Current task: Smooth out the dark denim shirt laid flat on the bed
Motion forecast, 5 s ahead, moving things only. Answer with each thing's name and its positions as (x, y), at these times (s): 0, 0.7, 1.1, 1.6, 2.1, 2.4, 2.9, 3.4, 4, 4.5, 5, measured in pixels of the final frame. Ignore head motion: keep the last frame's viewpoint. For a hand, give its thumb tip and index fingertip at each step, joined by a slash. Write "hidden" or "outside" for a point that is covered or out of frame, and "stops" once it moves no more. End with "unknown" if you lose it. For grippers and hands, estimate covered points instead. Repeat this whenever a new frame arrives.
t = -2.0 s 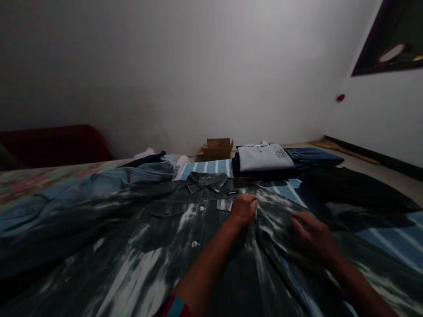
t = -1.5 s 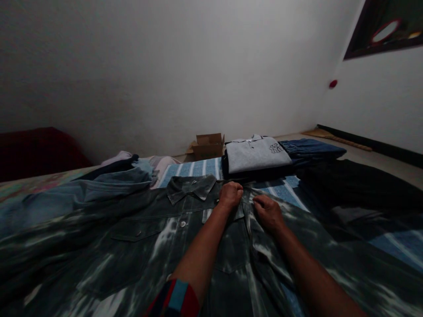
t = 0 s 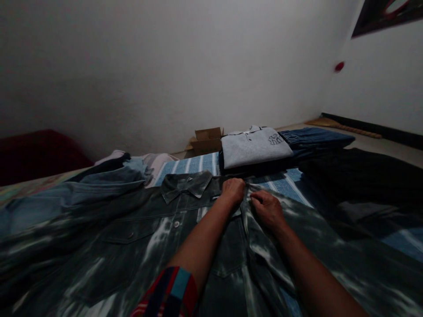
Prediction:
dark tie-dye denim shirt: (157, 262) (157, 262) (165, 264) (160, 262) (159, 262) (158, 260) (158, 261) (169, 263) (161, 264) (162, 276) (162, 282)
left hand: (242, 191)/(242, 191) (230, 186)/(231, 186) (194, 156)/(194, 158) (224, 182)/(226, 185) (238, 190)/(239, 193) (241, 191)/(241, 191) (240, 190)/(241, 190) unknown

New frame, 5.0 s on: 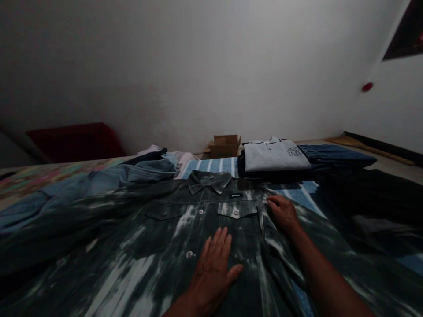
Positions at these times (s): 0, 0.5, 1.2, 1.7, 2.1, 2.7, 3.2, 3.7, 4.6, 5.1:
dark tie-dye denim shirt: (188, 252) (189, 255) (191, 255) (193, 255) (194, 256) (191, 263) (194, 263) (195, 263) (187, 262) (189, 259)
left hand: (236, 266)/(233, 237) (240, 270)/(233, 240) (244, 270)/(235, 240) unknown
right hand: (269, 201)/(265, 201) (268, 203)/(265, 203) (269, 205)/(266, 204) (268, 205)/(266, 205) (270, 205)/(268, 204) (270, 208)/(270, 207) (271, 212)/(271, 210) (269, 209)/(270, 207) (267, 226)/(266, 222) (276, 227)/(274, 225)

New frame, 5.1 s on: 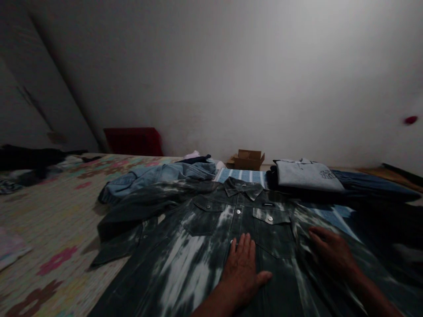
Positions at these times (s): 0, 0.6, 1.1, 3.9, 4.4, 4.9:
dark tie-dye denim shirt: (229, 243) (229, 241) (231, 243) (237, 251) stops
left hand: (271, 275)/(255, 242) (266, 277)/(253, 248) (250, 313)/(245, 269) unknown
right hand: (309, 233)/(306, 233) (306, 241)/(303, 238) (305, 239)/(302, 238) (260, 206)/(260, 209) (250, 214)/(251, 216) (252, 221)/(253, 223)

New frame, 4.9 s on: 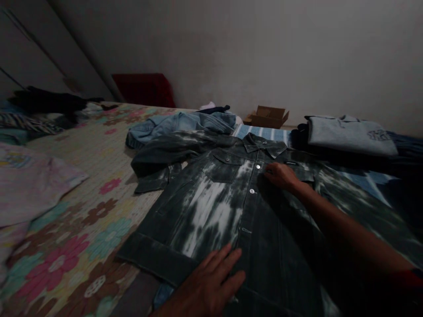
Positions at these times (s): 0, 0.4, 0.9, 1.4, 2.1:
right hand: (267, 174)/(267, 177) (256, 204)/(252, 203) (261, 167)/(259, 168) (255, 164)/(255, 164) (262, 172)/(262, 173)

